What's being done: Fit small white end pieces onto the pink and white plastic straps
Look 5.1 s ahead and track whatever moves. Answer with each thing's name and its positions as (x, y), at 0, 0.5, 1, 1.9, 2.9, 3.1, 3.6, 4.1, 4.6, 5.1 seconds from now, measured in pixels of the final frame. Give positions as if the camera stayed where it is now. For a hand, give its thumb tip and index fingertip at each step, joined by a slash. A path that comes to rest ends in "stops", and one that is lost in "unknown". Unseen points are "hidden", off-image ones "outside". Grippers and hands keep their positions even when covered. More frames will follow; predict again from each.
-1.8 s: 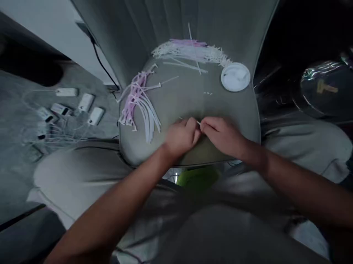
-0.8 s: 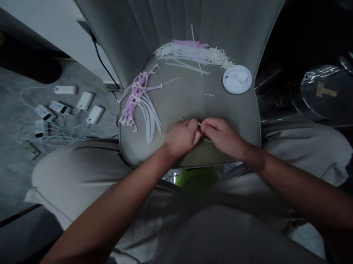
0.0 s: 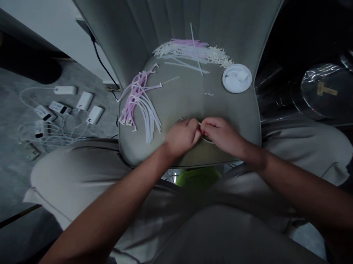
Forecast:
left hand: (197, 128)/(195, 130) (197, 126)/(194, 130) (194, 127)/(193, 132) (195, 129)/(194, 133) (198, 130)/(194, 134) (197, 131)/(195, 134) (195, 127)/(194, 131) (196, 127)/(195, 132) (195, 112)/(190, 134) (199, 117)/(192, 136)

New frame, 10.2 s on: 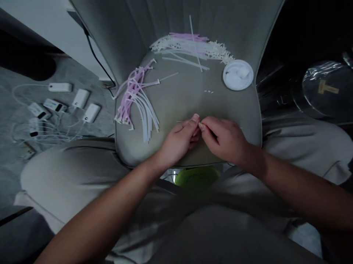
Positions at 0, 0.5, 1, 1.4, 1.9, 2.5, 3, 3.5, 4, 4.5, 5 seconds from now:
left hand: (201, 113)/(193, 135) (197, 115)/(194, 135) (200, 119)/(193, 137) (198, 119)/(193, 135) (198, 124)/(194, 137) (198, 119)/(194, 134) (195, 119)/(192, 135) (200, 122)/(196, 133) (196, 118)/(192, 133) (201, 125)/(203, 120) (201, 123)/(204, 120)
right hand: (201, 128)/(203, 135) (200, 129)/(202, 135) (201, 133)/(203, 139) (201, 129)/(204, 138) (199, 129)/(202, 140) (201, 128)/(202, 139) (198, 129)/(205, 139) (200, 129)/(209, 138) (202, 129)/(205, 138) (207, 124)/(206, 136) (203, 124)/(206, 137)

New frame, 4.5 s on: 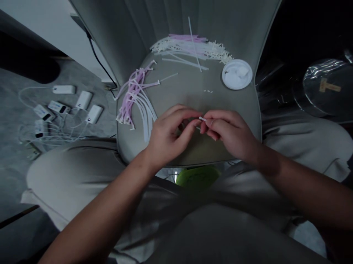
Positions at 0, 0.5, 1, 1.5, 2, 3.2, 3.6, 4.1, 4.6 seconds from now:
pink and white plastic strap assembly: (201, 120) (201, 119) (199, 122) (199, 125) (199, 126) (199, 125) (197, 124) (197, 124) (196, 118)
left hand: (199, 123)/(202, 119) (200, 122)/(202, 119) (197, 126)/(196, 132) (196, 128)/(197, 133) (196, 129)/(197, 134) (198, 122)/(196, 136) (196, 126)/(193, 137) (192, 129)/(194, 132) (181, 120)/(183, 132)
right hand: (205, 123)/(205, 135) (202, 122)/(205, 135) (202, 125)/(205, 139) (202, 128)/(206, 140) (199, 127)/(205, 140) (201, 127)/(204, 139) (199, 128)/(205, 138) (201, 128)/(200, 132) (204, 128)/(206, 132)

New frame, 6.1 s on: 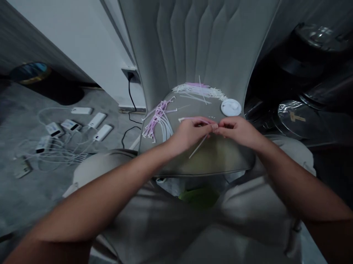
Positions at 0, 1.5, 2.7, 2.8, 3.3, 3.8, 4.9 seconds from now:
pink and white plastic strap assembly: (210, 125) (196, 112) (182, 95) (185, 95) (186, 98) (193, 107) (173, 85)
small white end piece: hidden hidden (217, 121) (216, 123) (215, 130) (218, 126) (201, 132)
left hand: (223, 126)/(218, 128) (204, 108)/(205, 112) (185, 94)/(185, 100) (187, 95)/(186, 100) (188, 97)/(189, 101) (197, 105)/(197, 114) (175, 81)/(178, 86)
right hand: (213, 131)/(221, 136) (219, 94)/(222, 95) (218, 118)/(217, 118) (217, 120)/(216, 121) (213, 127)/(216, 129) (216, 123)/(218, 125) (201, 133)/(201, 131)

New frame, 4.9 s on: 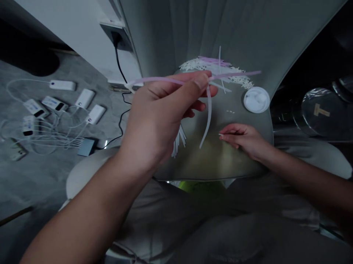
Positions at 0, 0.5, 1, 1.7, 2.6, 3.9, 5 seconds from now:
pink and white plastic strap assembly: (205, 78) (197, 77) (199, 79) (198, 79) (196, 77) (217, 111) (239, 136)
small white end piece: (220, 135) (217, 134) (217, 137) (208, 135) hidden (248, 115) (267, 151)
left hand: (211, 73)/(210, 81) (199, 68)/(214, 86) (203, 77)/(216, 86) (199, 71)/(216, 84) (200, 69)/(213, 83) (218, 112)/(220, 114) (230, 136)/(226, 130)
right hand: (221, 138)/(219, 133) (216, 136)/(215, 133) (220, 137)/(216, 136) (210, 135)/(206, 135) (204, 134)/(198, 134) (258, 120)/(254, 117) (270, 150)/(262, 150)

